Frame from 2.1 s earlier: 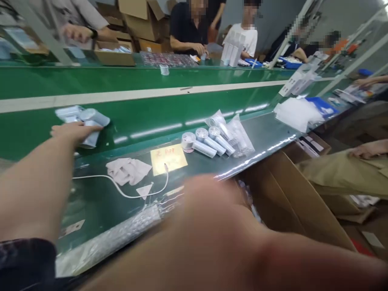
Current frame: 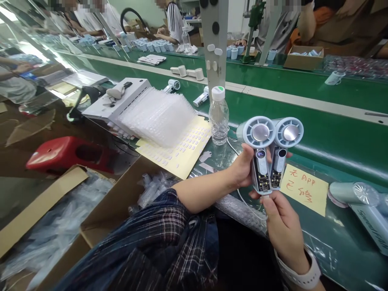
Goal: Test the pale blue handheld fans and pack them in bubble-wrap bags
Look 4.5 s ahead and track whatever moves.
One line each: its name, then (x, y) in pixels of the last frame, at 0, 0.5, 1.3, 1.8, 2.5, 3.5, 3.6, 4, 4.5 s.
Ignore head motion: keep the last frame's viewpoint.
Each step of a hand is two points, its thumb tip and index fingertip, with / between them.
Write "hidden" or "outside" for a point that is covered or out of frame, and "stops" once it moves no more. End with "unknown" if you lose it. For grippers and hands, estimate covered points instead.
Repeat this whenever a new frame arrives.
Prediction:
pale blue handheld fan: (259, 152) (261, 157) (297, 168) (300, 171) (292, 169) (293, 173) (291, 175) (307, 188) (301, 186)
pale blue handheld fan: (283, 150) (289, 153) (371, 210) (356, 206) (348, 210) (345, 211) (343, 210) (341, 218) (345, 222)
white charging cable: (240, 194) (241, 196) (248, 155) stops
left hand: (245, 143)/(267, 162) (245, 153)/(269, 169) (309, 193)/(295, 172) (306, 203)/(298, 175) (301, 190)/(288, 173) (308, 199)/(287, 172) (309, 194)/(286, 171) (303, 193)/(294, 180) (305, 191)/(298, 189)
right hand: (263, 197)/(256, 205) (275, 194)/(270, 209) (340, 218)/(338, 203) (330, 216)/(325, 205) (330, 219)/(323, 205) (342, 220)/(325, 207) (364, 223)/(315, 205) (355, 221)/(322, 200) (363, 224)/(323, 212)

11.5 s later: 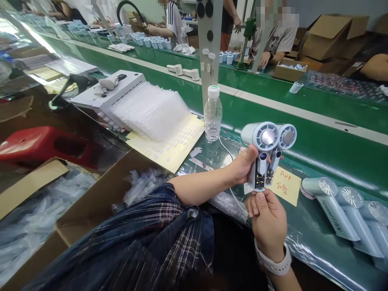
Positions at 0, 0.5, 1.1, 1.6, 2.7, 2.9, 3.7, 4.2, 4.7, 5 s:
pale blue handheld fan: (262, 151) (255, 153) (295, 168) (284, 168) (283, 167) (283, 170) (260, 169) (238, 173) (239, 189) (236, 181)
pale blue handheld fan: (280, 150) (280, 150) (304, 189) (343, 200) (327, 203) (330, 202) (275, 189) (246, 182) (253, 204) (251, 196)
white charging cable: (234, 192) (237, 193) (232, 150) stops
white wiping cloth: (249, 186) (249, 186) (249, 186) (249, 186) (249, 186) (249, 186) (259, 174) (267, 165) (256, 184) (281, 163)
left hand: (252, 146)/(265, 163) (239, 147)/(260, 166) (286, 193)/(285, 186) (293, 194)/(281, 174) (291, 186)/(282, 173) (291, 188)/(282, 174) (257, 157)/(272, 177) (234, 162)/(242, 185) (243, 180)/(244, 202) (231, 167)/(236, 200)
right hand: (262, 190)/(255, 200) (264, 189)/(259, 201) (287, 197)/(291, 181) (318, 211)/(320, 201) (315, 212)/(311, 197) (316, 210)/(312, 198) unknown

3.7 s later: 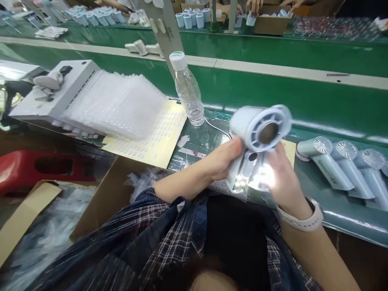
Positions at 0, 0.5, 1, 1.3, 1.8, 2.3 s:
pale blue handheld fan: (249, 145) (228, 155) (232, 171) (226, 164) (237, 151) (254, 158)
pale blue handheld fan: (268, 162) (237, 161) (247, 182) (243, 175) (270, 154) (291, 170)
white wiping cloth: (251, 137) (258, 139) (247, 163) (273, 133) hidden hidden
left hand: (240, 134)/(264, 150) (220, 144)/(235, 165) (232, 161)/(240, 182) (216, 151)/(230, 182) (237, 157)/(249, 157) (251, 175)/(259, 159)

